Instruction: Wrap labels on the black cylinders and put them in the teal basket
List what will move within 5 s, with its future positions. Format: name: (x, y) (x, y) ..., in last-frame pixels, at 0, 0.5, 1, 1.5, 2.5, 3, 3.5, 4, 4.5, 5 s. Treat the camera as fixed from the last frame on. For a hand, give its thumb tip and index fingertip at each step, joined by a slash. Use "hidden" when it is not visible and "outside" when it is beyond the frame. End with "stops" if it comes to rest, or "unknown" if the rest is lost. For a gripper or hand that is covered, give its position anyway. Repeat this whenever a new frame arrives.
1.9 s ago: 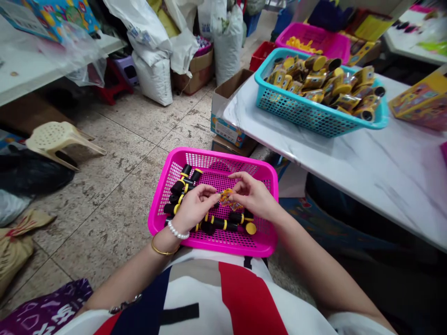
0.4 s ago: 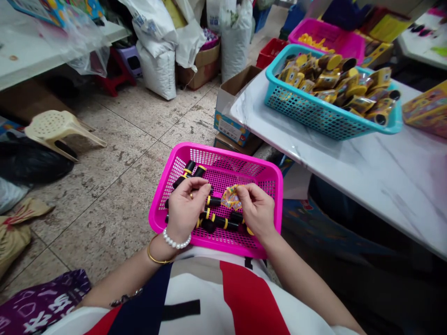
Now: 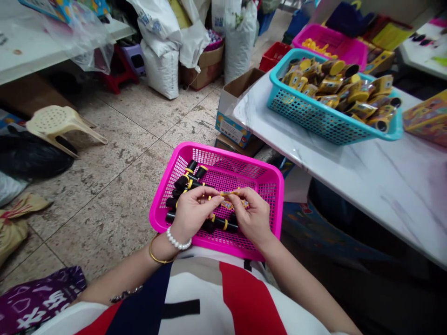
black cylinder with yellow cap: hidden hidden hidden (217, 169) (221, 195) (222, 193) (222, 190) (222, 188) (227, 196) (223, 194)
yellow printed label sleeve: (223, 195) (222, 194) (217, 197) (198, 178) (209, 190) (212, 188) (215, 187) (218, 185) (225, 193) (221, 188)
left hand: (224, 197)/(222, 196) (222, 197)/(221, 194) (216, 194)/(215, 194) (198, 176)/(196, 180) (206, 178)/(205, 185) unknown
right hand: (232, 195)/(230, 198) (225, 196)/(224, 202) (213, 171)/(210, 173) (221, 173)/(216, 166) (225, 198)/(214, 179) unknown

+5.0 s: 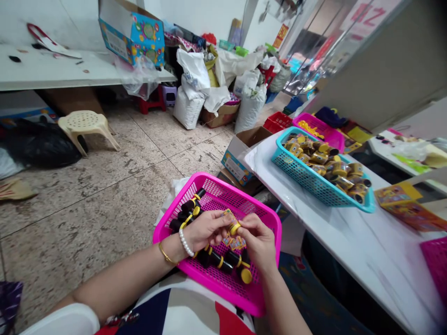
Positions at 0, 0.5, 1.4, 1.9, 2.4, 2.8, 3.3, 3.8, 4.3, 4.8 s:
black cylinder with yellow cap: (233, 226) (232, 228) (238, 231) (242, 234) (330, 161) hidden hidden hidden hidden hidden
yellow printed label sleeve: (230, 221) (232, 226) (237, 229) (241, 232) (329, 160) hidden hidden hidden hidden hidden
bunch of yellow printed labels: (235, 242) (235, 242) (235, 242) (235, 242) (235, 242) (227, 236) (236, 238) (239, 230) (239, 232) hidden
left hand: (234, 215)/(232, 225) (236, 213)/(232, 227) (240, 218)/(234, 231) (241, 219)/(234, 232) (226, 212)/(224, 218) (211, 200)/(206, 206) (227, 222)/(221, 222) (233, 219)/(228, 223) (228, 218)/(227, 216) (225, 215)/(222, 218)
right hand: (239, 229)/(241, 226) (237, 231)/(237, 227) (241, 237)/(243, 232) (236, 231)/(238, 226) (318, 167)/(320, 159) (227, 233)/(228, 232) (233, 228)/(232, 227) (239, 215)/(233, 222) (238, 218)/(231, 222) (235, 221)/(232, 228)

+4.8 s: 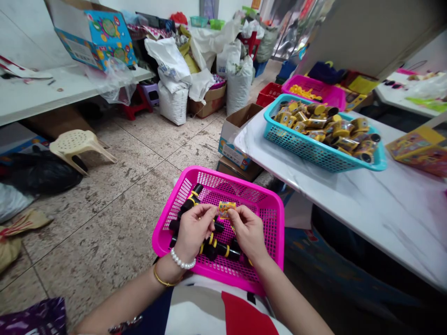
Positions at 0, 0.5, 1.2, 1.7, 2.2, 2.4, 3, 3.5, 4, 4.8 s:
black cylinder with yellow cap: hidden hidden (238, 207) (233, 206) (227, 212) (220, 217) (226, 217) (230, 226) (230, 223) (348, 122)
yellow printed label sleeve: (226, 207) (221, 209) (217, 204) (220, 207) (214, 211) (216, 216) (224, 216) (228, 225) (228, 221) (347, 122)
left hand: (217, 208)/(217, 210) (222, 213)/(219, 214) (213, 204)/(215, 206) (217, 206)/(218, 206) (221, 212)/(220, 207) (229, 218)/(228, 212) (230, 220)/(230, 211) (230, 213)/(228, 218) (230, 210)/(228, 222) (227, 221)/(229, 222)
right hand: (230, 210)/(229, 218) (228, 210)/(224, 218) (236, 210)/(236, 196) (234, 212)/(239, 203) (227, 221)/(231, 207) (229, 222)/(226, 211) (232, 225)/(234, 215) (236, 231)/(231, 213) (234, 226)/(234, 219) (329, 128)/(340, 114)

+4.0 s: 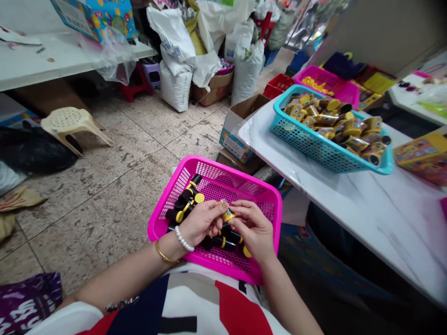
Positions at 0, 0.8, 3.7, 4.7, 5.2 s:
black cylinder with yellow cap: (228, 215) (365, 119) hidden hidden hidden
yellow printed label sleeve: (226, 213) (364, 119) hidden hidden hidden
yellow printed label sleeve: hidden hidden (217, 215) (206, 201) (216, 207)
left hand: (228, 203)/(225, 214) (225, 213)/(227, 214) (219, 221)/(221, 216) (208, 199)/(203, 198) (214, 207)/(215, 204)
right hand: (232, 219)/(233, 212) (343, 124)/(358, 109) unknown

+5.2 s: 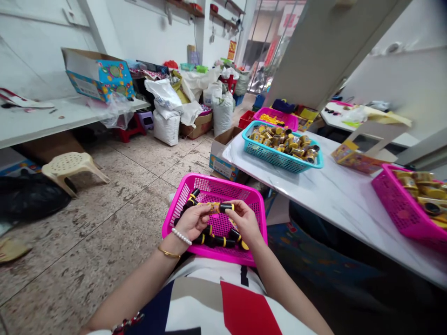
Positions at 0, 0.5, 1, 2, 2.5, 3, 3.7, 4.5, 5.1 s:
black cylinder with yellow cap: (226, 207) (226, 209) (218, 214) (218, 213) (219, 221) (218, 215) (219, 213) (223, 220) hidden
yellow printed label sleeve: (214, 207) (217, 209) (215, 213) (215, 210) (218, 219) (216, 214) (216, 211) (222, 218) hidden
left hand: (213, 207)/(213, 206) (214, 206)/(214, 207) (222, 214)/(220, 210) (219, 208)/(217, 209) (219, 208)/(215, 217) (218, 207)/(216, 212) (221, 212)/(220, 214) (222, 211)/(221, 220) (217, 207)/(217, 210)
right hand: (226, 210)/(228, 205) (224, 213)/(229, 208) (225, 218)/(223, 205) (221, 215)/(221, 212) (225, 220)/(224, 217) (221, 219)/(223, 213) (226, 215)/(223, 211) (223, 223)/(221, 215) (261, 163)/(261, 159)

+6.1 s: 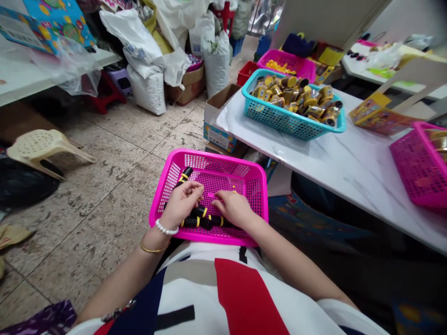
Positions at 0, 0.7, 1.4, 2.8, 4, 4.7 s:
yellow printed label sleeve: hidden hidden hidden (229, 184) (211, 192) (199, 188)
bunch of yellow printed labels: (233, 199) (231, 201) (230, 191) (224, 197) (223, 201) hidden
left hand: (206, 189)/(205, 189) (211, 194)/(209, 195) (214, 194)/(210, 195) (215, 196)/(215, 197) (209, 193)/(210, 193) (196, 184)/(197, 186)
right hand: (214, 202)/(217, 200) (235, 195)/(235, 193) (234, 187)/(233, 183) (234, 184)/(229, 178) (213, 195)/(211, 198) (212, 205)/(208, 195)

